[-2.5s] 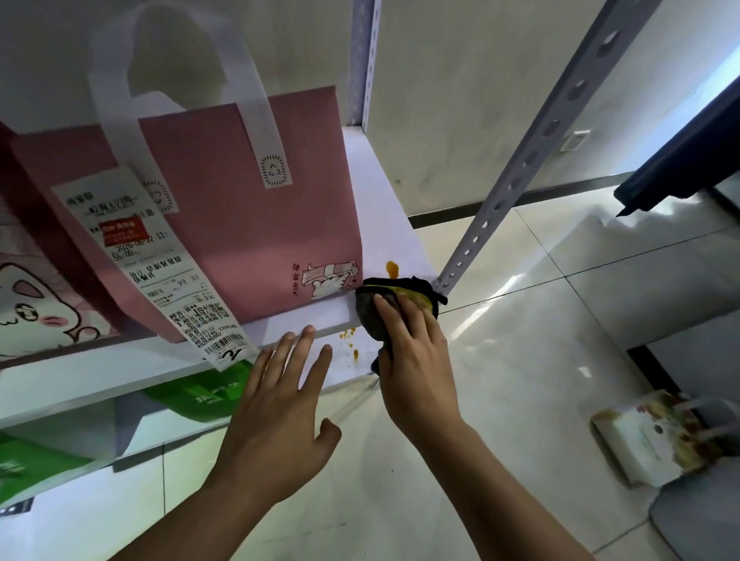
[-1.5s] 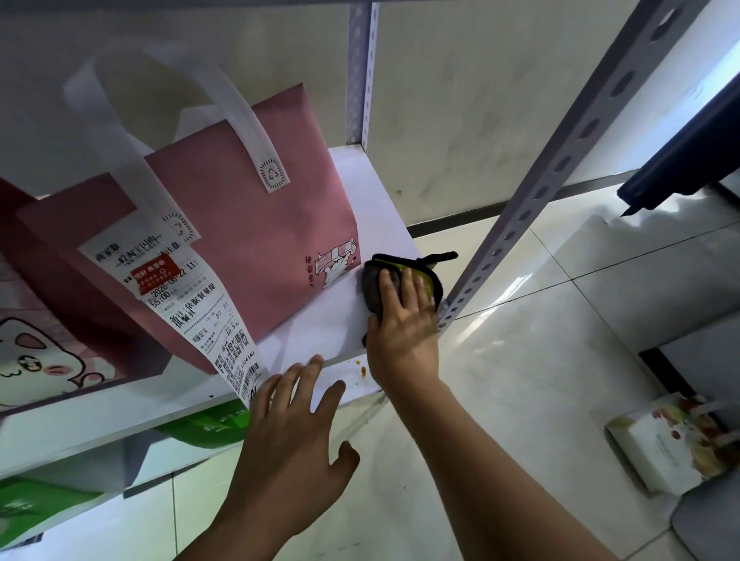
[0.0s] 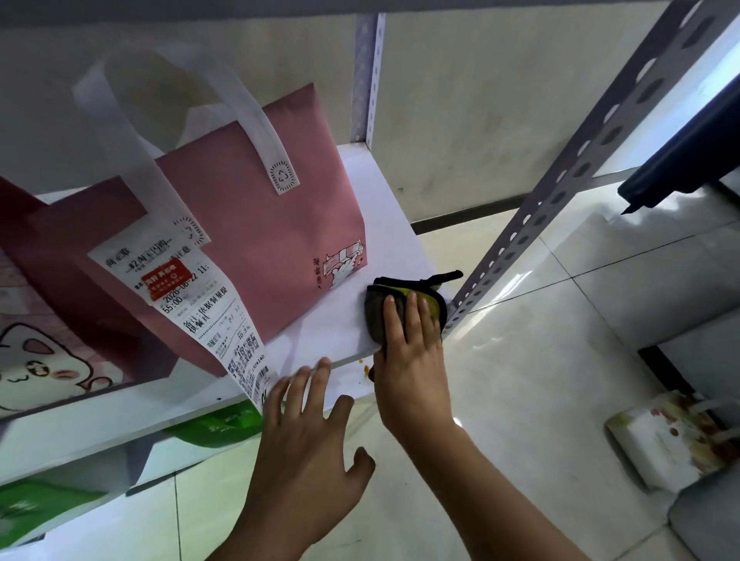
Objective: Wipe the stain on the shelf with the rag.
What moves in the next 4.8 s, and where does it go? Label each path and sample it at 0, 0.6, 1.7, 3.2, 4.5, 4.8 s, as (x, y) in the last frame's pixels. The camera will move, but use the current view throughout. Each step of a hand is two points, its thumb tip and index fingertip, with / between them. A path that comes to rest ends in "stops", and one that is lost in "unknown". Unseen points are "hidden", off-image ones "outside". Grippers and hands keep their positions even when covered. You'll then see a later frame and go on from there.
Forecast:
gray and yellow rag: (404, 308) (405, 303) (400, 297) (402, 286) (378, 394) (374, 387)
left hand: (356, 463)/(341, 423) (355, 464)/(341, 424) (360, 466)/(341, 428) (361, 462)/(336, 441) (356, 440)/(347, 400) (354, 437)/(343, 400)
right hand: (385, 347)/(395, 301) (382, 350)/(398, 302) (385, 332)/(392, 292) (386, 318)/(392, 278) (387, 410)/(379, 382) (372, 409)/(370, 378)

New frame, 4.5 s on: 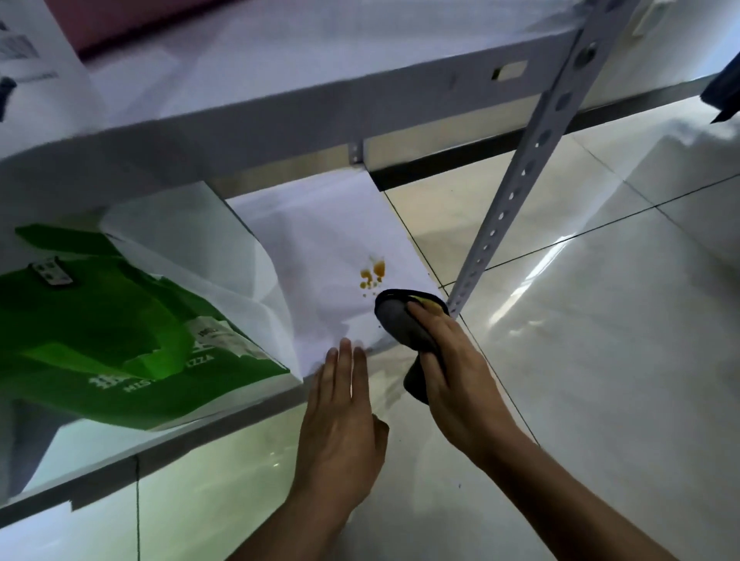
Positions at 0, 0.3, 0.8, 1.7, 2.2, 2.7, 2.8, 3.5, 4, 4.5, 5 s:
gray and yellow rag: (409, 324) (402, 327) (398, 304) (368, 298) (351, 267) (340, 273) (348, 266) (389, 261) (362, 272) (354, 289) (396, 250)
left hand: (376, 408)/(357, 338) (375, 405)/(351, 343) (377, 403)/(350, 342) (380, 408)/(352, 339) (389, 423)/(361, 356) (387, 403)/(347, 340) (386, 403)/(348, 340) (379, 406)/(350, 345) (381, 410)/(350, 347) stops
right hand: (427, 351)/(410, 303) (401, 362)/(394, 314) (390, 338)/(388, 295) (366, 323)/(366, 290) (352, 289)/(343, 256) (341, 294)/(334, 261) (346, 286)/(341, 254) (369, 284)/(376, 251) (354, 293)/(354, 261) (349, 309)/(349, 275) (378, 271)/(390, 237)

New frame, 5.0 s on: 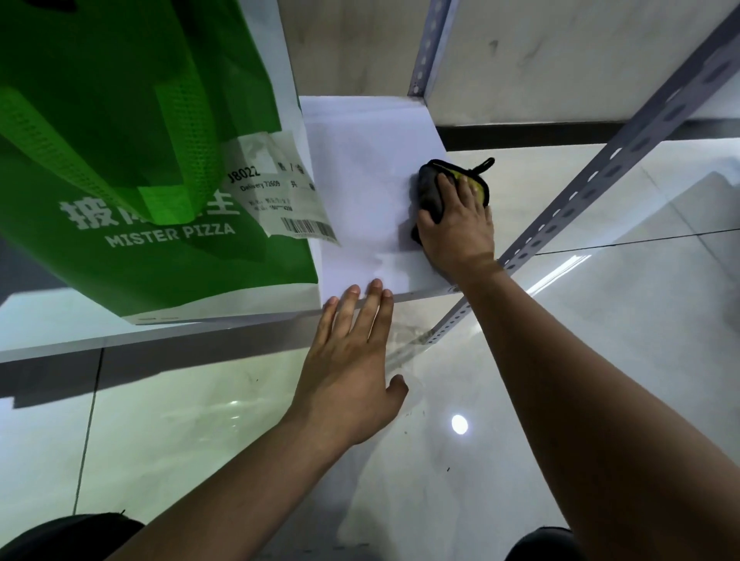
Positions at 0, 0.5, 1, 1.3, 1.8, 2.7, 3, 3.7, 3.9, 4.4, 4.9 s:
gray and yellow rag: (451, 192) (418, 248) (412, 268) (412, 271) (471, 264) hidden hidden hidden hidden hidden hidden
left hand: (403, 361)/(386, 278) (404, 352)/(389, 274) (403, 347)/(390, 273) (403, 344)/(391, 272) (511, 295)/(505, 274) unknown
right hand: (425, 210)/(445, 177) (411, 282)/(410, 242) (417, 294)/(403, 261) (432, 289)/(407, 260) (515, 301)/(492, 215) unknown

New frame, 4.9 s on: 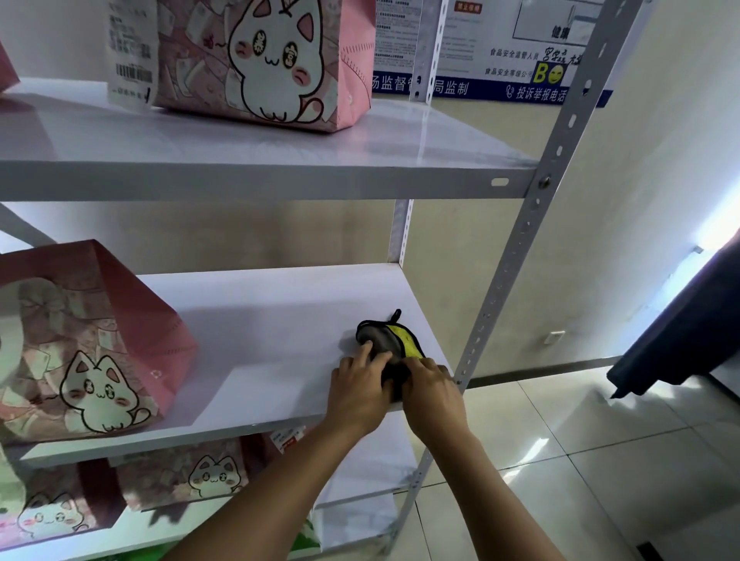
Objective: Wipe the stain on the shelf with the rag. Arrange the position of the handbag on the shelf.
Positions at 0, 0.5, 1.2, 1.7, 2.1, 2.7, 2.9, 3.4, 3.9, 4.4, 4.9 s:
gray and yellow rag: (390, 349) (395, 345) (404, 356) stops
left hand: (389, 374)/(389, 349) (397, 381)/(396, 363) (288, 466)/(288, 433) outside/(104, 549) outside outside outside outside outside outside outside
right hand: (411, 375)/(403, 360) (411, 383)/(401, 359) (332, 420)/(321, 394) (187, 485)/(173, 450) (49, 560)/(36, 520) outside outside outside outside outside outside

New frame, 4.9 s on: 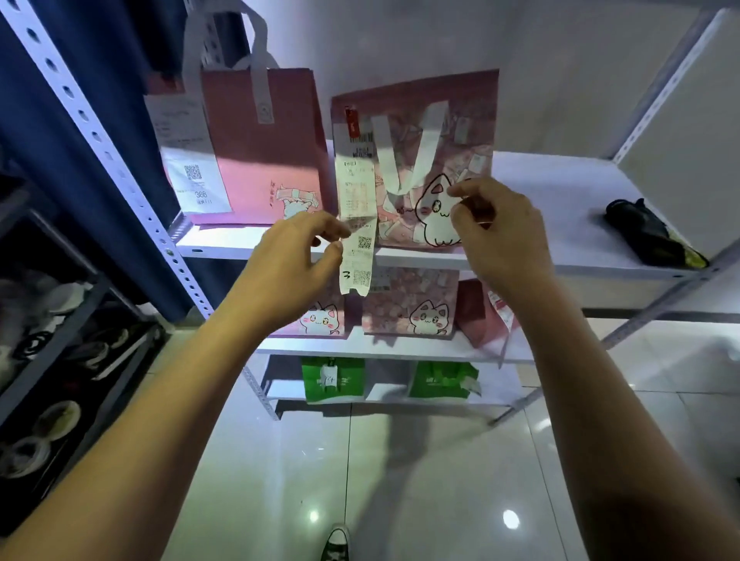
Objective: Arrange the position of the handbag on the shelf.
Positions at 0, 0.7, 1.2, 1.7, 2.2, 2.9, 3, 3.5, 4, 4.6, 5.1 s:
plain pink handbag with long receipt marked 2: (486, 315) (486, 315) (486, 315) (486, 315) (486, 315) (486, 315) (486, 315) (486, 315) (486, 315) (512, 296) (511, 296)
left hand: (337, 239)/(348, 231) (392, 379)/(400, 372) (368, 384)/(373, 377) (356, 407)/(364, 400) (389, 401)/(397, 396) (474, 395)/(483, 392) (490, 388)/(497, 384) (519, 349)/(520, 334) (512, 348)/(514, 335) (503, 313)/(491, 308) (512, 318)/(508, 311)
right hand: (460, 204)/(447, 193) (459, 345)/(450, 335) (410, 360)/(399, 353) (390, 389)/(381, 384) (414, 386)/(409, 375) (494, 384)/(491, 371) (513, 383)/(506, 371) (566, 374)/(557, 366) (565, 367)/(554, 360) (552, 295)/(565, 277) (548, 284)/(561, 268)

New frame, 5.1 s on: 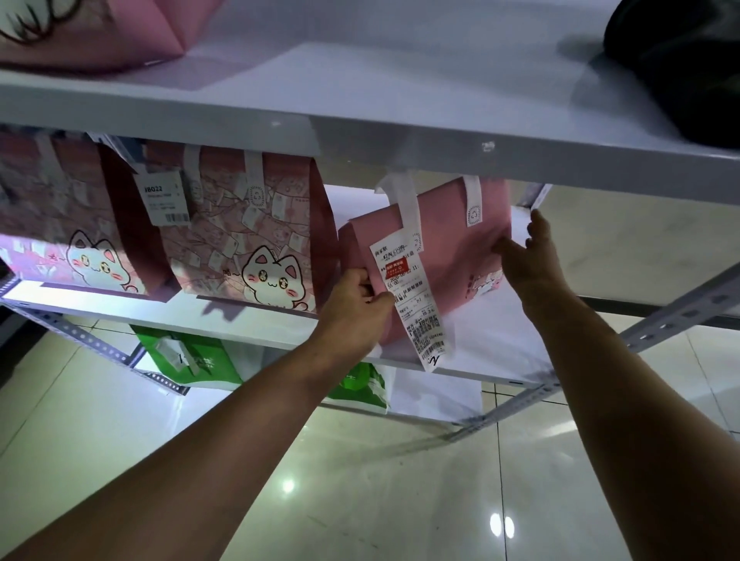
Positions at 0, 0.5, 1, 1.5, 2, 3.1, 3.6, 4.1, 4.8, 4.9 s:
plain pink handbag with long receipt marked 2: (430, 254) (446, 287) (456, 367) (365, 457) hidden hidden hidden hidden hidden hidden
left hand: (391, 289)/(388, 276) (381, 310)/(374, 290) (343, 395)/(338, 346) (24, 528)/outside unknown
right hand: (496, 236)/(531, 210) (533, 273)/(531, 261) (578, 374)/(576, 344) outside/(657, 474) unknown

